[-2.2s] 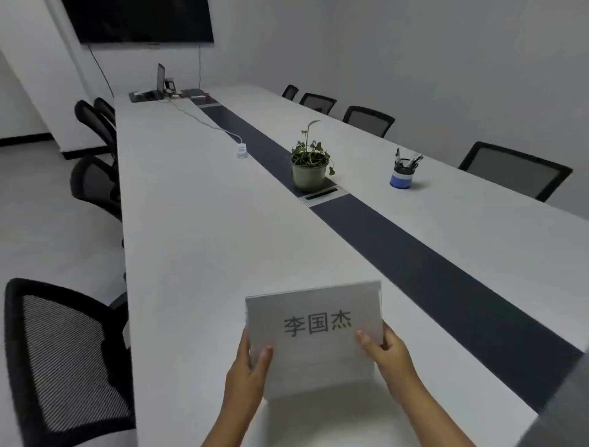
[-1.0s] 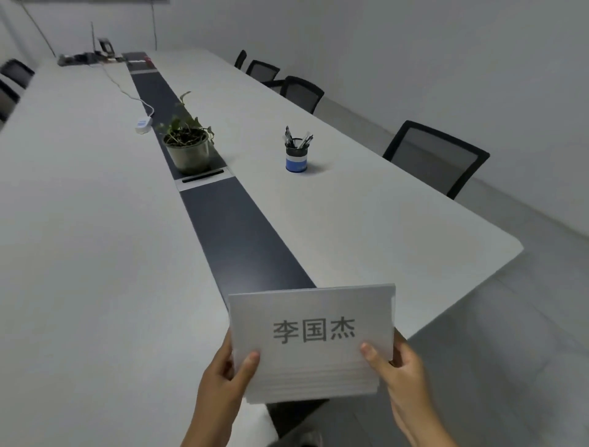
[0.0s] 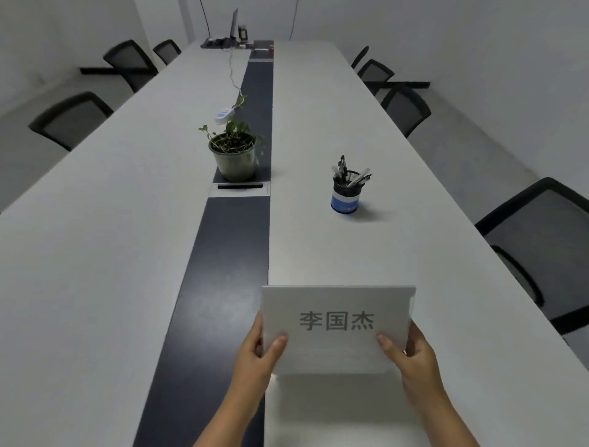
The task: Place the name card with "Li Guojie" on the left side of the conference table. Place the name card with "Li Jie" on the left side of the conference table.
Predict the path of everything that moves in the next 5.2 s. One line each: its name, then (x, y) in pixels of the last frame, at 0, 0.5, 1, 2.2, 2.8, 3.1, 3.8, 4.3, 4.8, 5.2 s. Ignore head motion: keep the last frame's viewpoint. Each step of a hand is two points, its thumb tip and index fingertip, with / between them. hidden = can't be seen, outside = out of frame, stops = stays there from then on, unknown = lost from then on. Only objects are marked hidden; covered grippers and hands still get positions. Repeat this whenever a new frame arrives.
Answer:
stack of name cards: (337, 334) (346, 325) (342, 317) (342, 317) (342, 317) (342, 317) (342, 317) (342, 317) (342, 317) (348, 320)
Li Guojie (李国杰) name card: (337, 321) (346, 310) (174, 317) (205, 357) (205, 353) (204, 354) (204, 347) stops
left hand: (285, 338)/(276, 308) (291, 301)/(278, 271) (122, 311)/(111, 287) (143, 348)/(151, 328) (142, 344)/(147, 327) (141, 345)/(145, 327) (143, 336)/(149, 318) (138, 338)/(121, 303) (298, 328)/(275, 285) (310, 316)/(299, 286)
right hand: (372, 339)/(381, 313) (390, 303)/(404, 277) (221, 308)/(254, 270) (253, 352)/(270, 327) (253, 345)/(260, 326) (253, 346)/(260, 326) (251, 340)/(260, 321) (253, 345)/(263, 322) (397, 341)/(436, 321) (386, 322)/(393, 294)

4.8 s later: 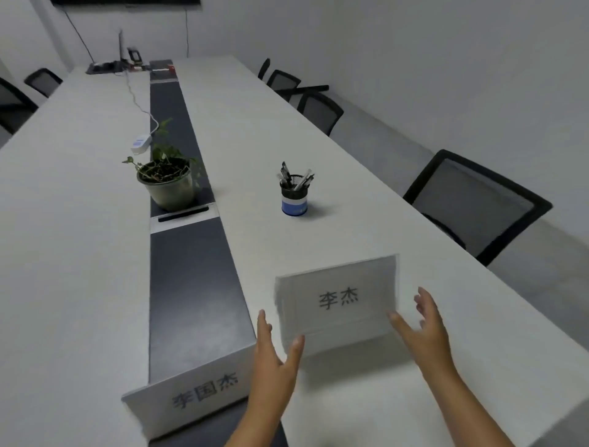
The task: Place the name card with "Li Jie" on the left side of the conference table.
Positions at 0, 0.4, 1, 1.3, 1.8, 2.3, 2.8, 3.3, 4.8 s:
stack of name cards: (337, 307) (338, 311) outside outside outside outside (553, 142) (473, 130) (349, 151)
Li Jie (李杰) name card: (338, 297) (339, 301) outside outside outside outside (574, 121) (488, 107) (360, 110)
left hand: (302, 333)/(265, 300) (306, 318)/(287, 293) (583, 330)/(527, 291) outside outside outside (570, 127)/(557, 118) (487, 114)/(471, 112) (374, 120)/(376, 121)
right hand: (386, 313)/(410, 285) (372, 301)/(369, 274) outside outside outside outside (580, 124)/(563, 121) (491, 107)/(480, 103) (352, 103)/(333, 115)

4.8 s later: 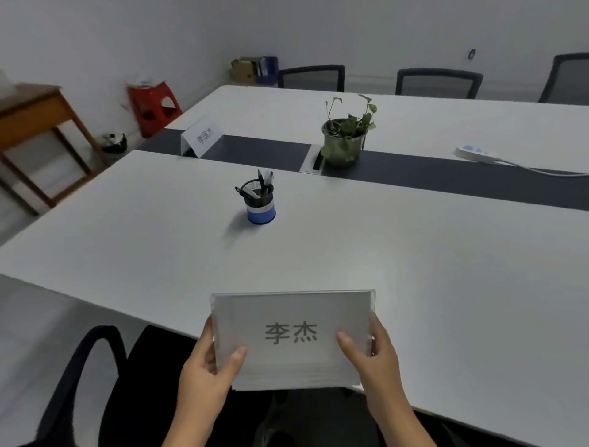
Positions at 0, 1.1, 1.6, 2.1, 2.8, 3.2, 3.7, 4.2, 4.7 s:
stack of name cards: (293, 343) (310, 250) (245, 216) stops
Li Jie (李杰) name card: (293, 331) (303, 235) (252, 204) (170, 244) (186, 234) (193, 221) stops
left hand: (246, 343)/(219, 301) (271, 227)/(253, 202) (222, 209)/(195, 184) (149, 248)/(123, 234) (172, 240)/(147, 226) (180, 230)/(155, 216) (185, 229)/(159, 215) stops
right hand: (333, 335)/(350, 300) (342, 254)/(347, 224) (288, 198)/(303, 200) (198, 237)/(208, 219) (205, 236)/(222, 225) (211, 222)/(230, 214) (207, 226)/(230, 218) (215, 231)/(232, 217) (208, 223)/(232, 216)

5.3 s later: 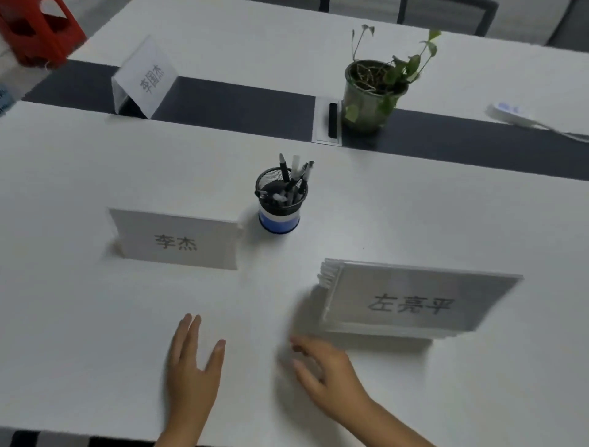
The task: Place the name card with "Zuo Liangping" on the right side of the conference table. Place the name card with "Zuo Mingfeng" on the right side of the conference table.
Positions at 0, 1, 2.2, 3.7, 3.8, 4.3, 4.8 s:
stack of name cards: (410, 300) (410, 300) (410, 300) (410, 300) (410, 300) (410, 300) (382, 307)
Zuo Liangping (左亮平) name card: (414, 300) (453, 291) (554, 300) (574, 280) (583, 279) stops
Zuo Mingfeng (左铉封) name card: hidden hidden hidden hidden hidden (422, 305) (403, 302)
left hand: (225, 345)/(204, 316) (450, 287)/(415, 236) (541, 282)/(534, 263) (565, 266)/(546, 230) outside/(580, 230) (397, 281)/(340, 250) (353, 300)/(329, 251)
right hand: (294, 361)/(286, 332) (557, 294)/outside outside outside outside (493, 315)/(480, 266) (448, 309)/(465, 269)

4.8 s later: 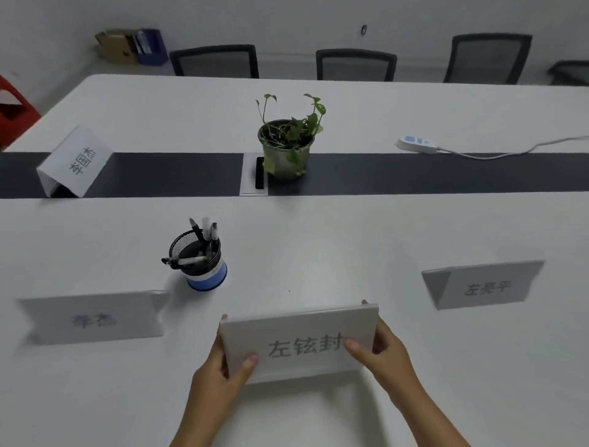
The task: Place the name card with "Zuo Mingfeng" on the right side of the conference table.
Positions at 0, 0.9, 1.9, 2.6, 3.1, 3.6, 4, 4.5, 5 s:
stack of name cards: (300, 348) outside outside outside outside outside outside stops
Zuo Mingfeng (左铉封) name card: (302, 344) outside outside outside outside outside outside outside outside
left hand: (254, 351)/(226, 307) outside outside outside outside outside outside outside outside
right hand: (339, 344)/(357, 300) outside unknown

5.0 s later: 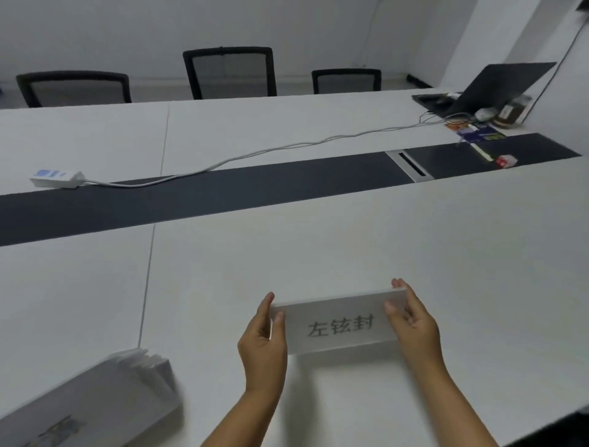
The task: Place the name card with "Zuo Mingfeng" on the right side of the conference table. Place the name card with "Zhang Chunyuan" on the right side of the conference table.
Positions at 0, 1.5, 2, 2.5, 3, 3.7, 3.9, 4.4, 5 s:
stack of name cards: (92, 410) (92, 410) (92, 410) (92, 410) (92, 410) (111, 414) (112, 414) outside outside
Zuo Mingfeng (左铉封) name card: (340, 323) (320, 281) stops
left hand: (279, 311)/(274, 288) (269, 291)/(265, 268) (266, 285)/(263, 263) (269, 285)/(255, 259) outside/(22, 427) outside outside outside unknown
right hand: (383, 302)/(389, 274) (352, 261)/(355, 245) (350, 260)/(353, 243) (352, 260)/(363, 242) (215, 360)/(217, 331) (104, 385)/(112, 346) (103, 384)/(112, 345) outside/(165, 428) unknown

